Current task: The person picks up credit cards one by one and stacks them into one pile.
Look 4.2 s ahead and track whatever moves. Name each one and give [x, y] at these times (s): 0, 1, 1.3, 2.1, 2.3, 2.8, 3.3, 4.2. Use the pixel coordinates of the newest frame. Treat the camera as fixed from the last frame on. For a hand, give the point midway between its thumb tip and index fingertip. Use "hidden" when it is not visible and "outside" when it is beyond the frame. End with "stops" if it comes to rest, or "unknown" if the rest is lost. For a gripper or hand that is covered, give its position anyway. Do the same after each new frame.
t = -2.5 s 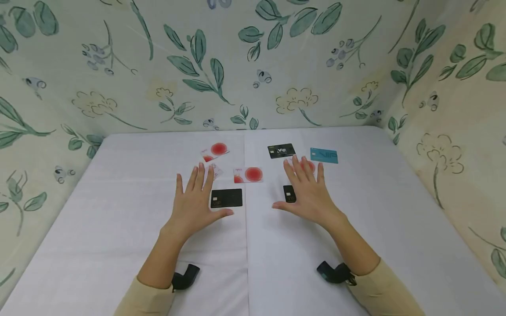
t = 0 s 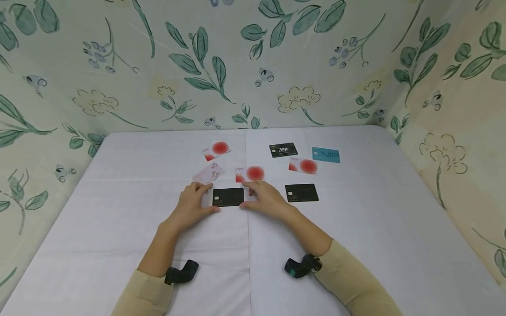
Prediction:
black credit card: [229, 197] [228, 197] [228, 197] [229, 196] [229, 196] [233, 199] [237, 201] [252, 208]
left hand: [219, 198] [220, 199] [220, 199] [220, 198] [221, 199] [223, 204] [227, 206] [242, 212]
right hand: [244, 195] [244, 197] [245, 197] [243, 197] [244, 197] [247, 200] [253, 203] [270, 211]

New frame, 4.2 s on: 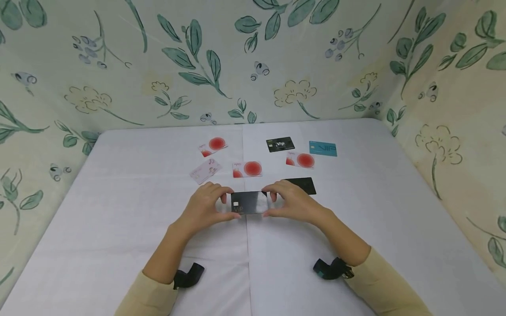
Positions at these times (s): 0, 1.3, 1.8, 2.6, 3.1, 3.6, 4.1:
black credit card: [249, 203] [268, 216] stops
left hand: [239, 208] [259, 220] [258, 221] [261, 216] [268, 205] [278, 192] [293, 183]
right hand: [267, 205] [285, 218] [285, 219] [287, 212] [292, 202] [301, 192] [311, 184]

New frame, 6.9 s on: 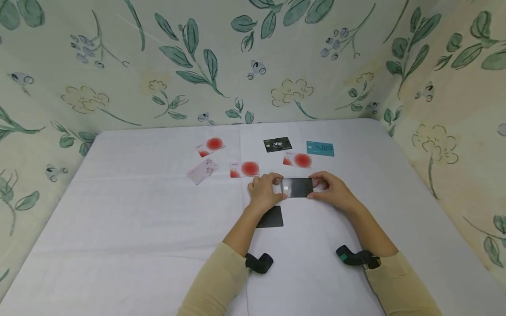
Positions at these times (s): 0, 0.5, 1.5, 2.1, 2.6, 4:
black credit card: [297, 187] [294, 184] [292, 187] [282, 191] [273, 198] [264, 214]
left hand: [288, 187] [286, 183] [284, 187] [274, 192] [264, 200] [254, 219]
right hand: [314, 187] [311, 185] [309, 190] [300, 195] [292, 201] [282, 217]

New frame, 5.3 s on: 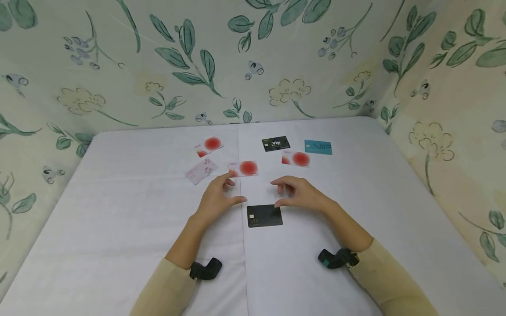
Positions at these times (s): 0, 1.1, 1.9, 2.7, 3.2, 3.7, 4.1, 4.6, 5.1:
white card with red circles: [244, 169] [244, 169] [244, 169] [247, 169] [249, 172] [251, 178] [254, 181] [259, 188] [263, 198]
left hand: [244, 188] [237, 170] [238, 170] [241, 171] [242, 174] [245, 180] [247, 184] [253, 191] [257, 201]
right hand: [277, 196] [265, 172] [259, 169] [261, 168] [263, 172] [266, 178] [269, 182] [276, 189] [282, 199]

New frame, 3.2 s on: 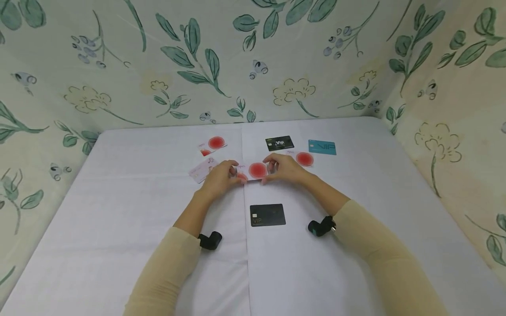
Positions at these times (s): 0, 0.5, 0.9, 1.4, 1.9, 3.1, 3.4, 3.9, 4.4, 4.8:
white card with red circles: [252, 171] [254, 177] [258, 181] [263, 187] [267, 198] [266, 211] stops
left hand: [245, 173] [248, 179] [250, 183] [256, 191] [260, 201] [258, 217] stops
right hand: [266, 172] [270, 178] [272, 182] [280, 189] [285, 199] [283, 214] stops

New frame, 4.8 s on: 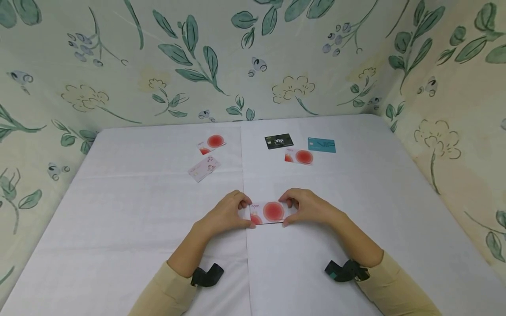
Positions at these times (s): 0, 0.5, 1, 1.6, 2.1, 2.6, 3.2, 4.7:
left hand: [256, 217] [255, 212] [252, 202] [245, 192] [238, 187] [228, 180] [216, 175] [193, 170]
right hand: [285, 214] [284, 209] [281, 196] [273, 187] [264, 180] [258, 169] [248, 162] [226, 155]

